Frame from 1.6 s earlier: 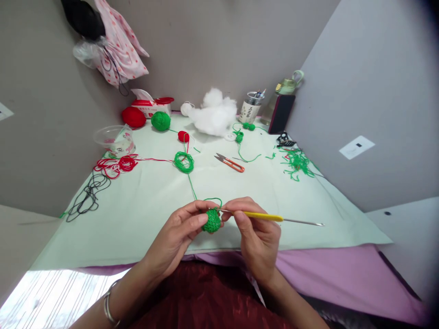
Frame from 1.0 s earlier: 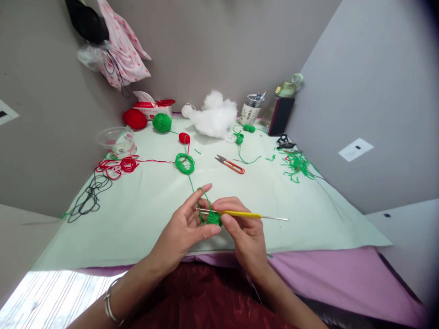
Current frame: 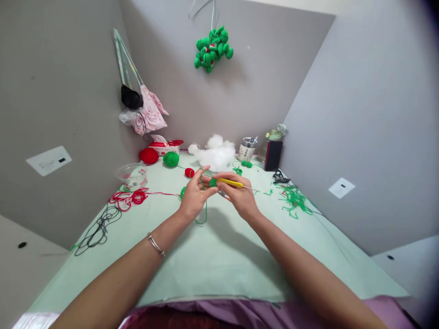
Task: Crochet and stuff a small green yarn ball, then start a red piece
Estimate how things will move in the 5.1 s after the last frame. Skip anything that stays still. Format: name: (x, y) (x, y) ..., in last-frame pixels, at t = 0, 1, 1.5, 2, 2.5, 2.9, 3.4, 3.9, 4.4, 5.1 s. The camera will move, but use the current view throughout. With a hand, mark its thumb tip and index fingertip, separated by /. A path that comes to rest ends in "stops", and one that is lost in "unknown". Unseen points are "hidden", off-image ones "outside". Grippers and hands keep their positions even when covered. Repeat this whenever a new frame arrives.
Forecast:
small green crocheted ball: (213, 184) (204, 191) (204, 192) (204, 192) (205, 192) (204, 195) (203, 194) (202, 192) (198, 197) (211, 198)
yellow-handled crochet hook: (232, 183) (222, 192) (220, 193) (221, 195) (219, 196) (210, 207) (208, 205) (209, 192) (204, 192) (237, 195)
left hand: (222, 188)/(212, 167) (211, 193)/(207, 181) (207, 193)/(204, 184) (207, 193)/(204, 182) (208, 193)/(207, 186) (206, 198)/(206, 192) (204, 194)/(204, 190) (205, 193)/(206, 188) (203, 194)/(203, 190) (213, 201)/(202, 177)
right hand: (216, 185)/(215, 181) (208, 190)/(206, 189) (206, 192)/(203, 189) (205, 196)/(203, 188) (203, 197)/(205, 188) (201, 199)/(199, 199) (207, 193)/(208, 194) (205, 189)/(208, 195) (203, 190)/(204, 197) (221, 198)/(217, 194)

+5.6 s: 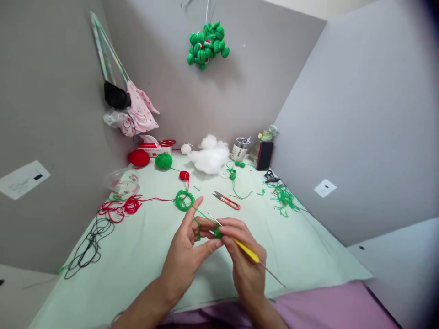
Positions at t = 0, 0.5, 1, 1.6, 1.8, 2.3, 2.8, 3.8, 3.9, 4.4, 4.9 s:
small green crocheted ball: (218, 233) (246, 232) (243, 251) (230, 244) (228, 244) (225, 247) (232, 250) (233, 258) (231, 255) (227, 253) (223, 250)
yellow-handled crochet hook: (246, 250) (265, 227) (274, 257) (263, 242) (252, 281) (279, 246) (272, 251) (266, 284) (281, 262) (256, 276) (260, 272)
left hand: (224, 236)/(205, 198) (174, 192)/(171, 186) (202, 204)/(226, 226) (235, 244)/(220, 210) (238, 245)/(224, 214) (226, 243)/(230, 223) (236, 252)/(231, 222) (235, 247)/(232, 225) (231, 244)/(236, 229) (234, 243)/(230, 223) (234, 245)/(227, 219)
right hand: (226, 233)/(220, 230) (251, 222)/(246, 222) (249, 246)/(246, 243) (245, 238)/(240, 235) (239, 251)/(233, 241) (264, 241)/(255, 243) (249, 243)/(243, 240) (242, 254)/(238, 248) (254, 248)/(247, 245) (235, 253)/(228, 244) (238, 249)/(231, 244)

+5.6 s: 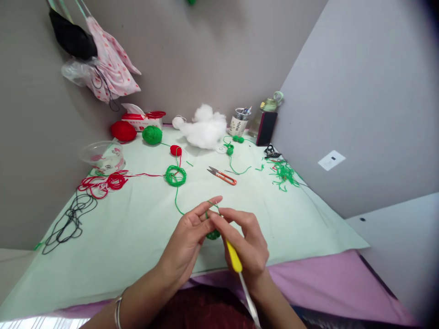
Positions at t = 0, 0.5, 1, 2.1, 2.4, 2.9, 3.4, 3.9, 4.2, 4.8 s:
small green crocheted ball: (213, 232) (208, 226) (210, 236) (163, 210) (128, 207) (148, 215) (146, 216) (183, 190) (196, 192) (182, 184)
yellow-handled crochet hook: (234, 256) (278, 220) (239, 251) (173, 201) (109, 228) (153, 237) (150, 246) (204, 197) (230, 180) (212, 181)
orange thread snips: (223, 175) (223, 175) (223, 175) (218, 173) (219, 171) (181, 193) (176, 199) (197, 196) stops
left hand: (222, 211)/(221, 195) (222, 212)/(224, 199) (223, 214)/(222, 195) (166, 185)/(164, 193) (111, 175)/(118, 189) (140, 185)/(142, 202) (137, 192)/(138, 207) (191, 173)/(191, 176) (213, 179)/(209, 187) (200, 182)/(200, 184)
right hand: (226, 225)/(216, 217) (246, 213)/(236, 212) (226, 224)/(217, 216) (222, 180)/(217, 177) (223, 173)/(219, 175) (177, 201)/(181, 193) (170, 206)/(169, 203) (186, 201)/(186, 167) (217, 167)/(207, 152) (195, 182)/(199, 193)

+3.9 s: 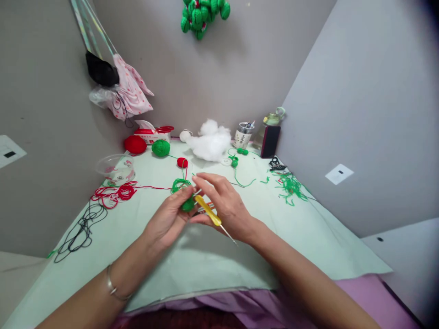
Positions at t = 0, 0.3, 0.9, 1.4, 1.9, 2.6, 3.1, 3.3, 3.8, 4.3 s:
small green crocheted ball: (188, 203) (201, 205) (188, 197) (194, 198) (197, 192) (197, 195) (196, 197) (197, 194) stops
yellow-handled crochet hook: (208, 210) (233, 193) (216, 194) (230, 182) (230, 182) (225, 190) (226, 188) (231, 183) stops
left hand: (196, 186)/(196, 189) (217, 192)/(213, 199) (205, 194)/(204, 197) (202, 189)/(204, 196) (203, 194)/(203, 188) (204, 196)/(206, 193) (201, 198)/(204, 196) (197, 187)/(208, 187) (201, 195)/(204, 192) (203, 196)/(207, 193)
right hand: (191, 214)/(192, 181) (221, 180)/(211, 166) (200, 195)/(203, 206) (211, 181)/(211, 191) (213, 181)/(211, 190) (205, 192)/(205, 201) (208, 186)/(205, 195) (212, 182)/(208, 189) (213, 182)/(209, 189) (210, 185)/(208, 193)

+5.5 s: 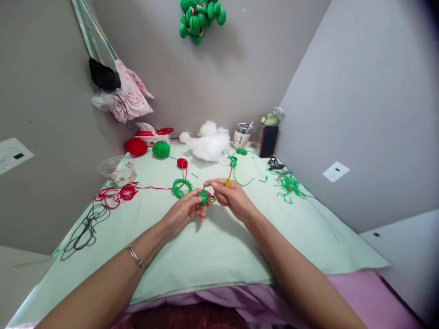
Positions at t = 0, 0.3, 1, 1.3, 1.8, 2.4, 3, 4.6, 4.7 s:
yellow-handled crochet hook: (228, 183) (226, 184) (229, 182) (233, 180) (233, 180) (232, 180) (231, 181) (211, 175) (200, 174)
left hand: (206, 198)/(208, 197) (201, 199)/(203, 198) (204, 194)/(209, 186) (204, 197)/(204, 186) (204, 190)/(206, 187) (202, 188)/(210, 195) (207, 194)/(211, 194) unknown
right hand: (210, 182)/(204, 187) (208, 184)/(202, 189) (210, 182)/(207, 187) (215, 178)/(210, 183) (215, 178)/(210, 184) (214, 179)/(209, 184) (213, 180)/(209, 185) (201, 179)/(198, 182) (194, 179)/(191, 182)

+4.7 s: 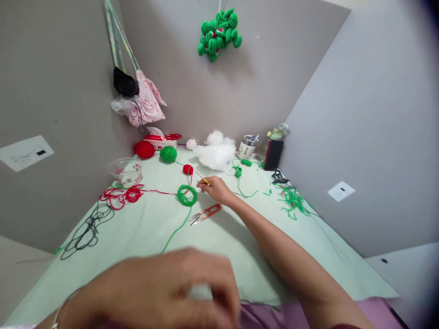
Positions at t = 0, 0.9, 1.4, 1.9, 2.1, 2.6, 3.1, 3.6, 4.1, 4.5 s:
yellow-handled crochet hook: (206, 182) (191, 183) (225, 195) (253, 195) (227, 205) (293, 184) (320, 186) (196, 207) (240, 186) (239, 197)
loose red yarn bundle: (128, 195) (155, 191) (188, 210) (177, 198) (207, 208) (265, 184) (286, 190) (223, 204) (218, 201) (215, 207)
thin white yarn tangle: hidden hidden (122, 209) (122, 209) (122, 209) (161, 206) (141, 203) (171, 208) (134, 177) (117, 189)
left hand: outside (163, 180)/(160, 185) (198, 198)/(195, 201) (183, 185)/(182, 188) (205, 194)/(206, 199) (182, 219)/(179, 226) (149, 195)/(149, 197) (181, 199)/(181, 202) (137, 177)/(131, 176) (127, 179)/(127, 175)
right hand: (200, 187)/(196, 189) (169, 192)/(167, 190) (203, 193)/(205, 202) (245, 189)/(245, 179) (206, 209)/(205, 199) (270, 178)/(269, 185) (303, 179)/(307, 183) (175, 218)/(178, 214) (221, 183)/(220, 190) (225, 201)/(228, 207)

